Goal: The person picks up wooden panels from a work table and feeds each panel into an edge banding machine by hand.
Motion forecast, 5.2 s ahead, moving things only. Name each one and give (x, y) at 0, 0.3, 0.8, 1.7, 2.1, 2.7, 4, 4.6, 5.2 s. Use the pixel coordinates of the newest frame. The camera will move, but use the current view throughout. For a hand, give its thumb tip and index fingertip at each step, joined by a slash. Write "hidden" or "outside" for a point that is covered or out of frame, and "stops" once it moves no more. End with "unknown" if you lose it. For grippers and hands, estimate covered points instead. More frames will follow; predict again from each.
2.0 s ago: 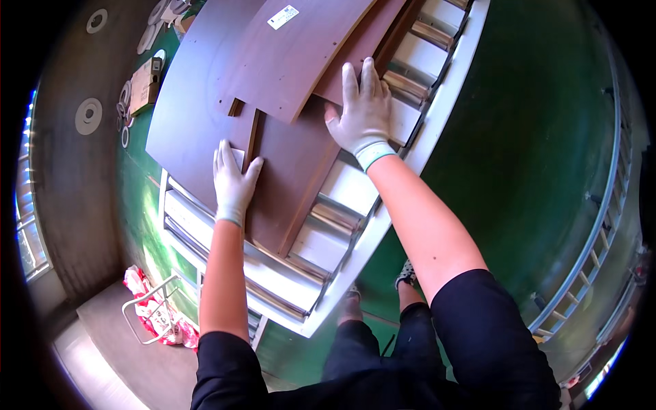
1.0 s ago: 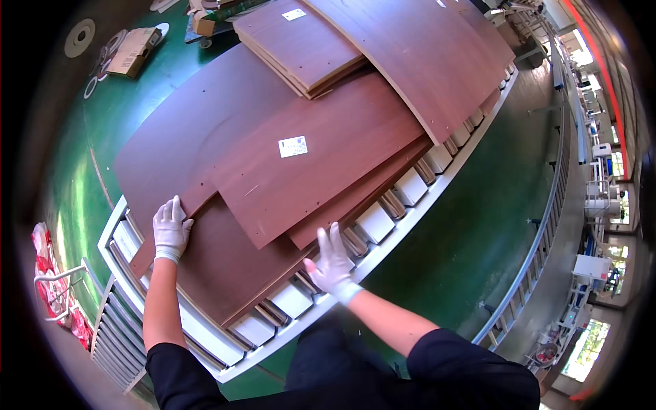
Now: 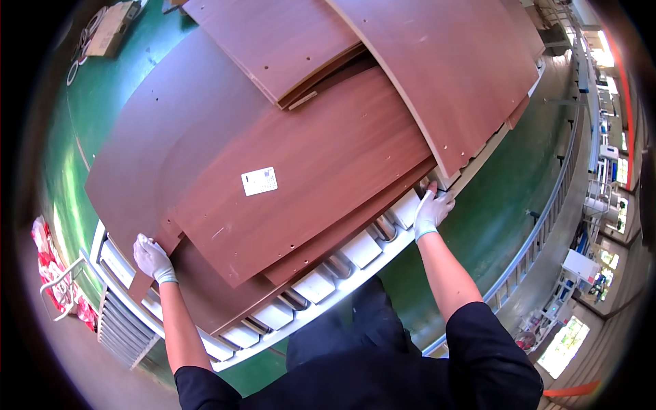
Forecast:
small square brown wooden panel with white label: hidden hidden outside outside outside outside outside outside (520, 31)
left hand: (142, 237)/(149, 242) (151, 225)/(151, 230) (243, 209)/(236, 194) (526, 109)/(523, 112) (535, 71)/(526, 61) (512, 39)/(499, 25) (506, 27)/(498, 22) (499, 5)/(486, 7) (532, 39)/(523, 42)
right hand: (435, 183)/(456, 192) (436, 182)/(456, 193) (418, 192)/(442, 189) (516, 239)/(513, 237) (537, 207)/(536, 209) (557, 53)/(552, 53) outside outside (538, 26)/(535, 31)

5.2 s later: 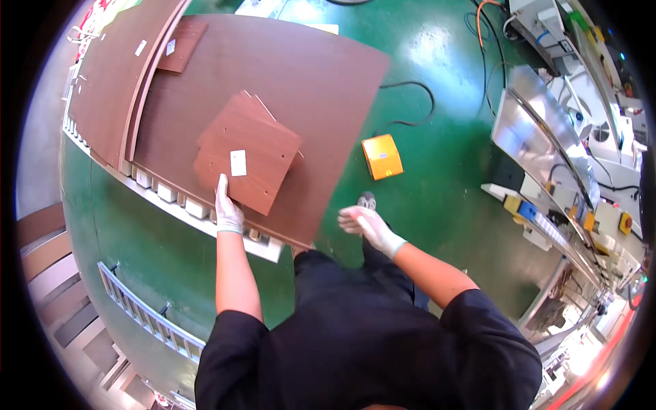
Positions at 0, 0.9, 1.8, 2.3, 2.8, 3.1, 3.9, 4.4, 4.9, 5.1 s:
small square brown wooden panel with white label: (247, 161) (286, 175) (620, 241) (618, 267) (578, 224) (598, 233) (600, 225) (600, 246) (605, 252) hidden
left hand: (222, 177)/(223, 171) (253, 198)/(258, 187) (556, 88)/(575, 122) (577, 144)/(582, 163) (524, 146)/(531, 129) (523, 143)/(529, 127) (521, 146)/(529, 129) (521, 146)/(528, 131) (343, 124)/(326, 106) (244, 178)/(236, 192)
right hand: (353, 214)/(341, 215) (372, 185)/(369, 187) (565, 229)/(578, 218) (564, 242)/(578, 233) (547, 239)/(536, 234) (538, 232)/(554, 234) (565, 230)/(573, 228) (571, 232)/(575, 234) (547, 203)/(555, 198) (548, 200)/(548, 194)

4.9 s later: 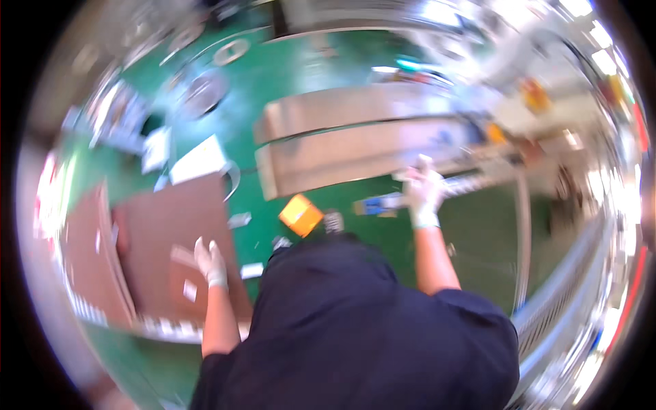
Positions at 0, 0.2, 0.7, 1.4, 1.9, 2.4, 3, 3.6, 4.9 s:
small square brown wooden panel with white label: (191, 287) (196, 277) (194, 289) (199, 249) (218, 175) (342, 166) (428, 169) (467, 149) (530, 150)
left hand: (213, 243)/(200, 238) (195, 299)/(199, 309) (197, 302)/(199, 302) (170, 252)/(186, 240) (192, 209)/(213, 197) (306, 206)/(314, 185) (303, 175)/(304, 159) (309, 175)/(305, 158) (281, 185)/(278, 173)
right hand: (412, 173)/(421, 160) (397, 178)/(398, 170) (119, 319)/(89, 236) unknown

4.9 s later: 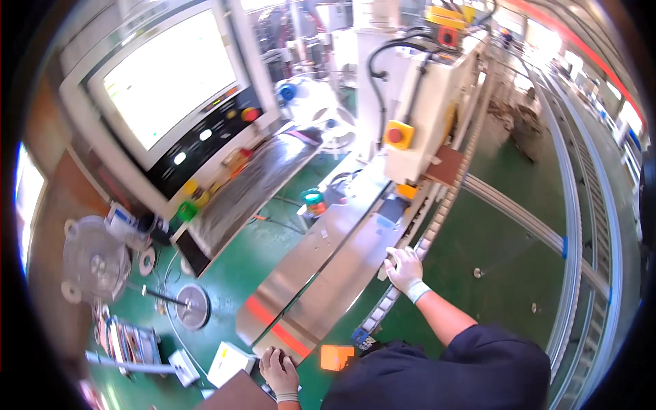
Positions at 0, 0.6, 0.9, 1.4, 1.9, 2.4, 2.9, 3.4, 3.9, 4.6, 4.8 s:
small square brown wooden panel with white label: hidden outside outside outside (230, 405) (304, 354) (323, 370) (329, 372) (372, 305) (394, 275) (388, 271)
left hand: (286, 359)/(278, 353) outside outside outside outside/(269, 409) (266, 380)/(271, 359) (244, 373)/(259, 346) (250, 373)/(262, 349) (292, 351)/(305, 343) (292, 358)/(278, 343) (291, 358)/(279, 344)
right hand: (388, 262)/(390, 251) (346, 312)/(343, 288) (321, 351)/(314, 323) outside/(276, 404) (293, 409)/(283, 383) (352, 380)/(337, 356) (354, 358)/(337, 331) (364, 362)/(350, 338) (402, 313)/(396, 306) (388, 322)/(417, 289) (378, 320)/(406, 289)

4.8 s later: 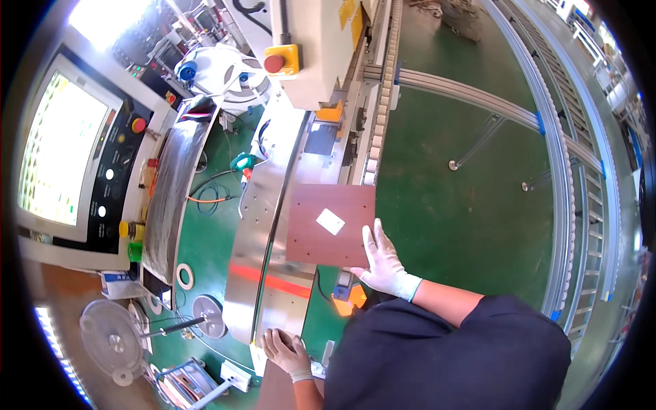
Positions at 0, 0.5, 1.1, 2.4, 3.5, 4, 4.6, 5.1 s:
small square brown wooden panel with white label: (330, 224) (323, 186) (339, 130) hidden hidden hidden hidden hidden
small square brown wooden panel with white label: outside outside outside outside (284, 403) (305, 315) (333, 234) (317, 220)
left hand: (293, 340)/(275, 332) (293, 339)/(274, 333) (294, 339)/(275, 334) outside/(360, 407) outside/(325, 402) (276, 350)/(275, 341) (291, 324)/(284, 317) (290, 327)/(285, 321)
right hand: (353, 271)/(369, 227) (340, 233)/(348, 201) (355, 167)/(361, 140) (328, 275)/(323, 246) (310, 405)/(298, 393) (352, 318)/(342, 311) (360, 267)/(385, 223) (345, 268)/(340, 242)

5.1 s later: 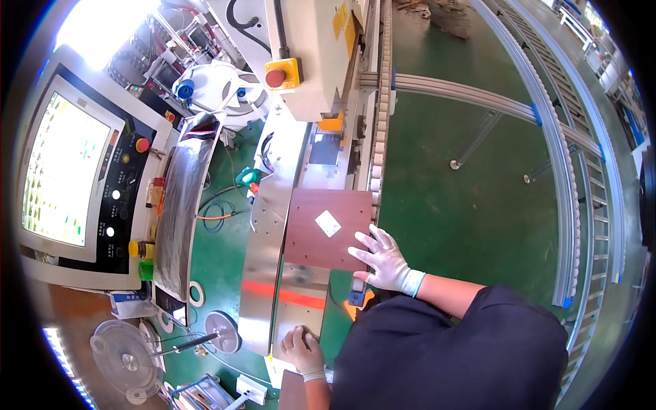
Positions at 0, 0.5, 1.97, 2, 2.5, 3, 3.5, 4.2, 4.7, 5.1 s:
small square brown wooden panel with white label: (328, 229) (325, 171) (356, 75) (356, 75) hidden hidden hidden hidden hidden hidden
small square brown wooden panel with white label: outside outside outside outside outside outside (342, 404) (341, 296) (329, 243) (325, 193)
left hand: (307, 336)/(302, 330) (308, 338)/(303, 332) (328, 374)/(322, 371) (333, 379)/(327, 376) outside (368, 406)/outside (366, 398)/(375, 394) (295, 353)/(290, 347) (294, 340)/(285, 334) (294, 341)/(284, 336)
right hand: (358, 273)/(352, 249) (362, 221)/(354, 203) (343, 252)/(350, 247) (343, 260)/(351, 255) (344, 294)/(346, 287) (372, 352)/(373, 344) (358, 388)/(363, 377) (396, 257)/(383, 257) (359, 280)/(368, 237) (352, 246)/(362, 204)

